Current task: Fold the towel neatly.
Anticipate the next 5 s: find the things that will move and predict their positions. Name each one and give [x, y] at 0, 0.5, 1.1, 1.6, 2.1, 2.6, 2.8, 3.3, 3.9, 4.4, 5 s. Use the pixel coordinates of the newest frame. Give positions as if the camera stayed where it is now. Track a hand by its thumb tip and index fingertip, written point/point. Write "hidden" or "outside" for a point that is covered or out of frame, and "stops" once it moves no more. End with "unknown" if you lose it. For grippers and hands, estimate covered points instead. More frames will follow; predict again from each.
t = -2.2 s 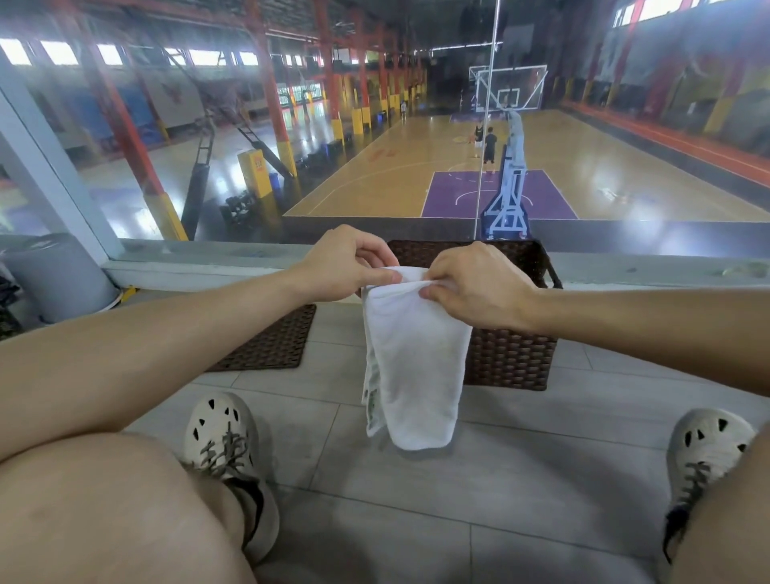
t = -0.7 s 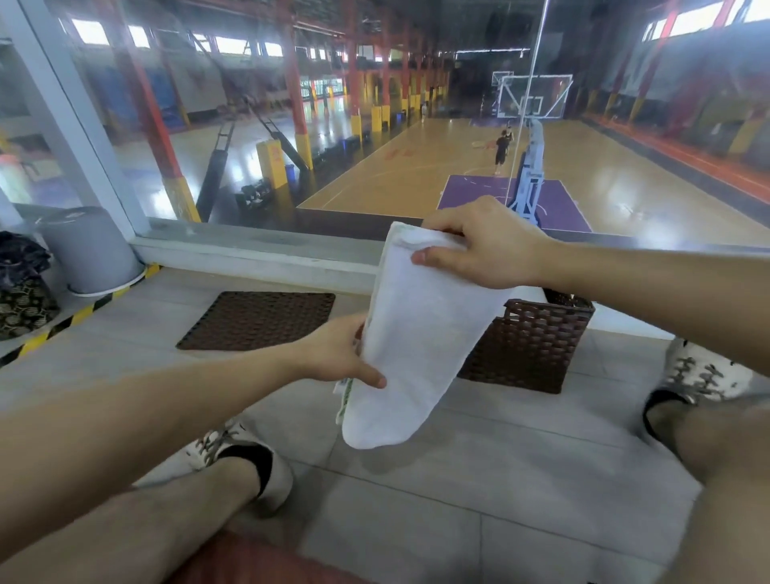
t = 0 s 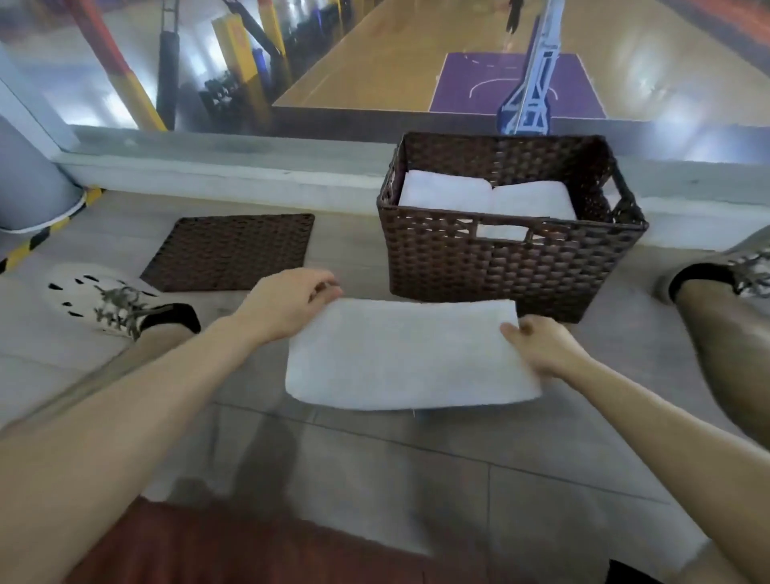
white towel: [409, 353] [413, 384] [420, 385] [408, 373] [407, 382] [411, 383] [411, 379] [363, 381] [355, 388] [394, 322] [431, 321]
left hand: [341, 290]/[339, 288] [426, 399]/[415, 363] [367, 355]/[376, 334] [341, 350]/[341, 337] [347, 414]/[332, 413] [417, 402]/[414, 369] [392, 402]/[395, 383] [318, 344]/[328, 373] [328, 386]/[297, 377] [369, 329]/[360, 308] [384, 338]/[332, 291]
right hand: [504, 322]/[507, 341] [484, 383]/[512, 408] [472, 363]/[473, 324] [479, 346]/[470, 326] [495, 392]/[497, 392] [474, 383]/[503, 387] [481, 381]/[491, 382] [337, 435]/[343, 406] [360, 381]/[378, 379] [458, 329]/[457, 312] [439, 269]/[442, 247]

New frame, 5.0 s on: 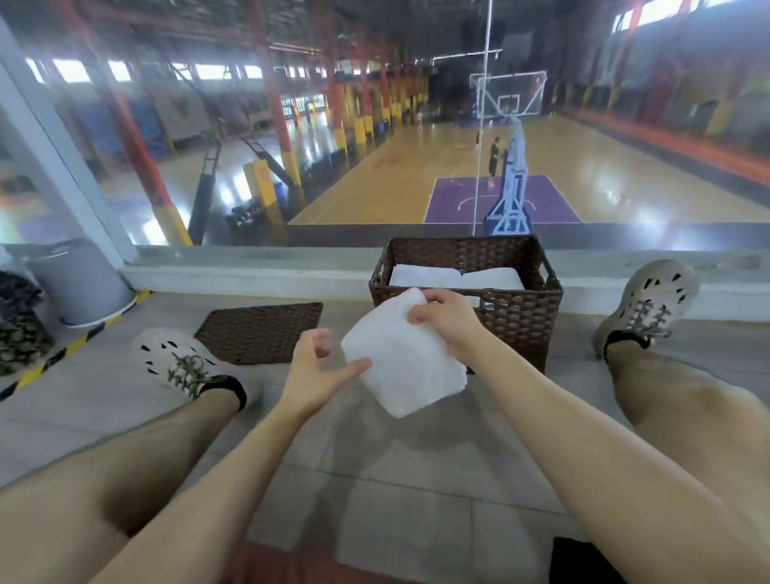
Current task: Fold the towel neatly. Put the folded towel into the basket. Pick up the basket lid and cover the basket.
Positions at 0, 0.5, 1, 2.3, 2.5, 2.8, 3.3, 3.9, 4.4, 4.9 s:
white towel: [404, 353] [425, 298] [436, 228] [426, 290] [427, 288] [425, 273] stops
left hand: [370, 360]/[336, 337] [404, 257]/[398, 278] [403, 235]/[391, 211] [404, 298]/[417, 266] [406, 299]/[416, 267] [408, 271]/[413, 254] [316, 253]/[311, 238] [274, 336]/[268, 331] [240, 324]/[239, 324] [219, 347]/[184, 347]
right hand: [407, 317]/[410, 303] [444, 287]/[446, 285] [451, 206]/[457, 218] [432, 294]/[438, 269] [432, 293]/[439, 268] [435, 269]/[443, 261] [396, 220]/[407, 214] [324, 311]/[332, 306] [308, 304]/[317, 305] [302, 333]/[340, 329]

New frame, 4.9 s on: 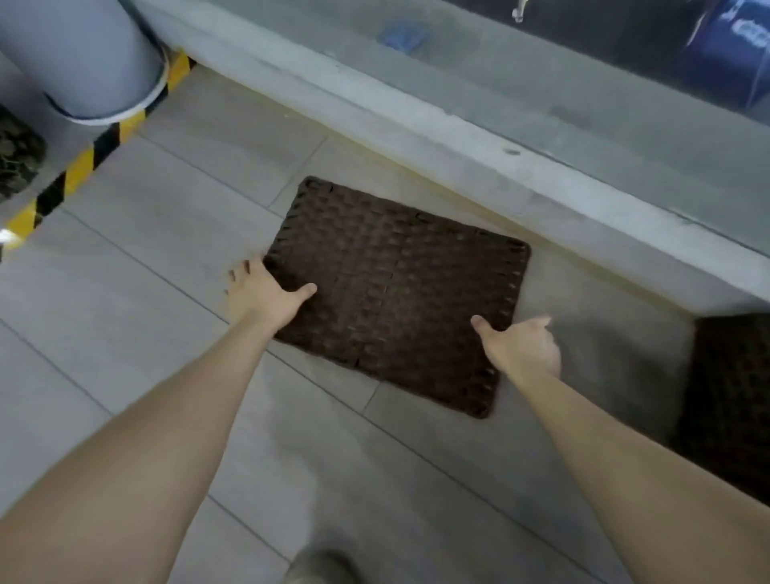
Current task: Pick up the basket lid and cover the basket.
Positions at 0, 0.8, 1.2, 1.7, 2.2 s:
brown woven basket lid: [391, 295] [715, 308] hidden outside outside
left hand: [318, 286]/[258, 259] [422, 321]/[293, 218] outside outside outside
right hand: [475, 318]/[546, 326] outside unknown

